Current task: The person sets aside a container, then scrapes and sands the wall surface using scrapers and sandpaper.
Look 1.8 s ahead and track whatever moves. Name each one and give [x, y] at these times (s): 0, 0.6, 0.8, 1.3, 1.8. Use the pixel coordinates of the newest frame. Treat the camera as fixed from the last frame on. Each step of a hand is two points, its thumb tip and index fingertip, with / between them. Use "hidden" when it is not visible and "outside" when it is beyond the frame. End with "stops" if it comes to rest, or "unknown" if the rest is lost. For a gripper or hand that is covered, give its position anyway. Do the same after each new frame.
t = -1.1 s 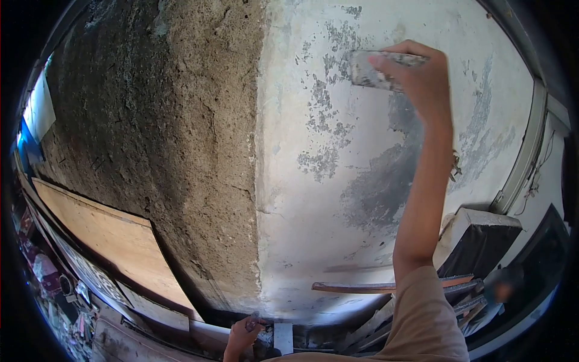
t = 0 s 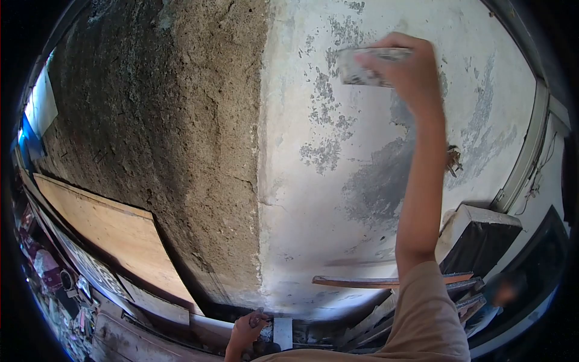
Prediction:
paint-stained flat metal scraper: [374, 67] [389, 56] [368, 62] [359, 64] [392, 36]
small scraper with handle: [257, 320] [259, 318] [264, 318] [262, 316] [269, 315]
left hand: [265, 322]/[265, 318] [268, 322]/[267, 317] [272, 323]/[271, 318] [271, 320]/[269, 315] [278, 320]/[276, 314]
right hand: [358, 60]/[366, 54] [370, 49]/[377, 45] [359, 53]/[367, 46] [347, 59]/[359, 51] [380, 28]/[387, 29]

